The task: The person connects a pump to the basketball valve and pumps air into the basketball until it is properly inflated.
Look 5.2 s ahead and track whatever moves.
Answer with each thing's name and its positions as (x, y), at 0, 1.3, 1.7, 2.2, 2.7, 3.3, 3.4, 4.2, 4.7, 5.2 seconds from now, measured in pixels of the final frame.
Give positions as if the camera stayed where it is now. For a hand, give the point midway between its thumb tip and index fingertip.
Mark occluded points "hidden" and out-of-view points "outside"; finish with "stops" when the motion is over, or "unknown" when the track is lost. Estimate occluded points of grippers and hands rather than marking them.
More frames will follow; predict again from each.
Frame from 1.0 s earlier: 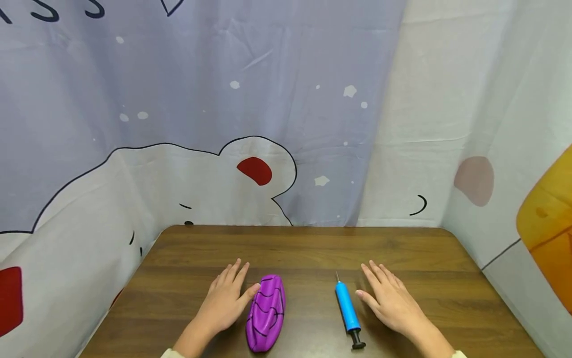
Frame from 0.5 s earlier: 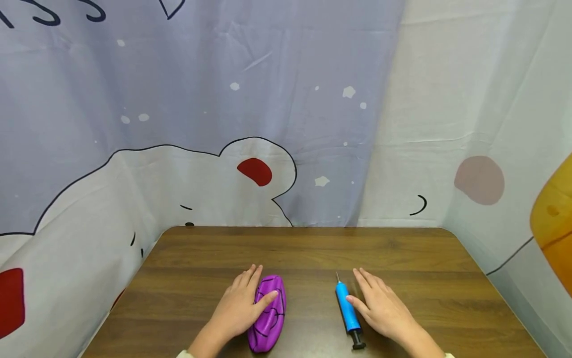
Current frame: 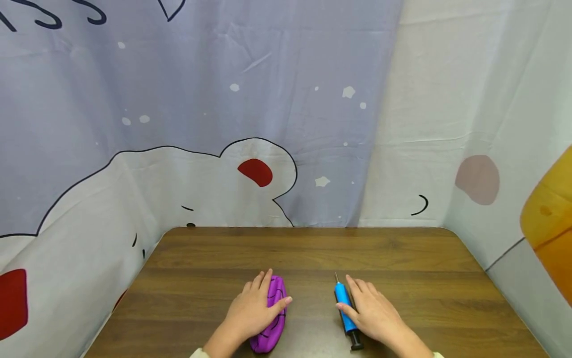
small purple basketball: (270, 315) (270, 306) (271, 303) (272, 308) (275, 318) (277, 320) (277, 321) (277, 323) (278, 324) (279, 327)
blue hand pump: (346, 309) (353, 296) (356, 285) (344, 296) (343, 298) (344, 297) (344, 297) (343, 298) stops
left hand: (277, 281) (276, 284) (284, 287) (284, 286) (286, 281) (286, 291) (287, 291) (289, 293) (291, 294) (294, 297)

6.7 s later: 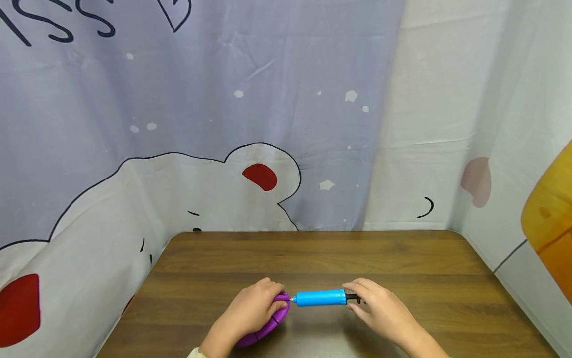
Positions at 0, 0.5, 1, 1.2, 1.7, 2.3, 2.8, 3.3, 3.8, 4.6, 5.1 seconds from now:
small purple basketball: (266, 323) (265, 319) (254, 304) (258, 297) stops
left hand: (284, 299) (284, 292) (320, 295) (323, 293) (318, 298) (318, 293) (317, 294) (318, 290) stops
right hand: (339, 296) (343, 293) (342, 291) (341, 290) (343, 289) (381, 276) (351, 279) (363, 277) (369, 277) (375, 280) (355, 281)

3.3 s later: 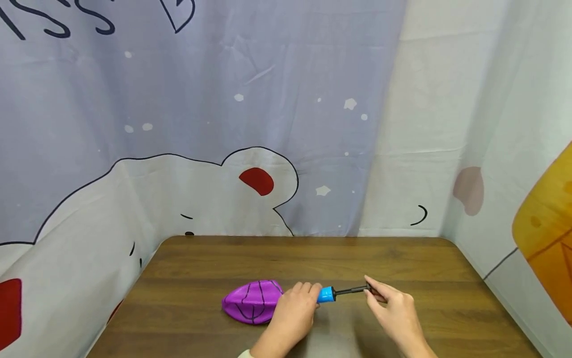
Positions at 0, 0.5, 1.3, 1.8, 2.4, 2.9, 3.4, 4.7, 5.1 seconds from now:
right hand: (361, 282) (366, 283) (372, 285) (352, 286) (367, 287) (361, 288) (351, 292) (370, 288) (360, 291)

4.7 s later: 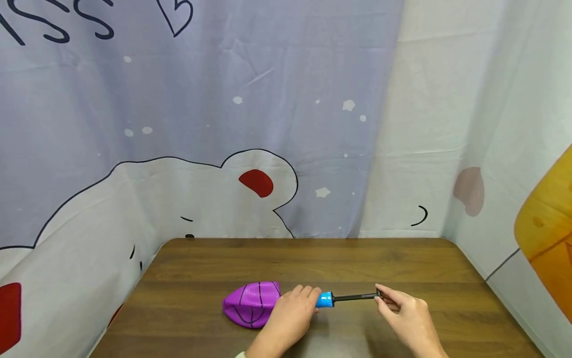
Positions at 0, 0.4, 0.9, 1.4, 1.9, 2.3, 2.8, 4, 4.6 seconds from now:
right hand: (370, 289) (360, 293) (350, 295) (370, 289) (337, 296) (374, 288) (343, 296) (342, 294) (374, 290)

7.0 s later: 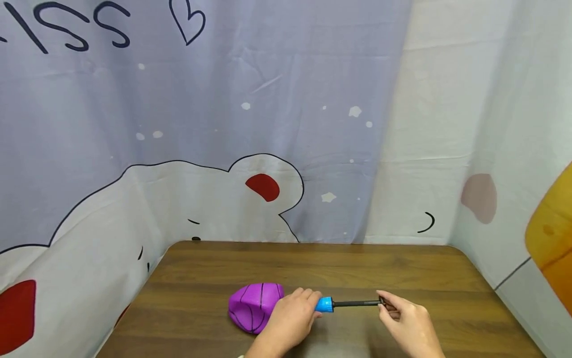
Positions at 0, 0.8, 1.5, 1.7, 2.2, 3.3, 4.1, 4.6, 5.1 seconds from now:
right hand: (371, 295) (338, 303) (376, 298) (359, 296) (340, 304) (334, 302) (369, 296) (334, 299) (368, 293)

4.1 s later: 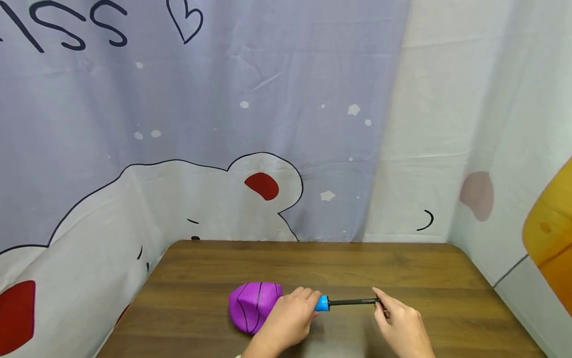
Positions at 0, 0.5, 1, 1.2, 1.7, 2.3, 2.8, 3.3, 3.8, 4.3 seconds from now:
right hand: (369, 294) (333, 297) (367, 292) (368, 291) (332, 298) (371, 296) (341, 296) (353, 296) (356, 299) (331, 299)

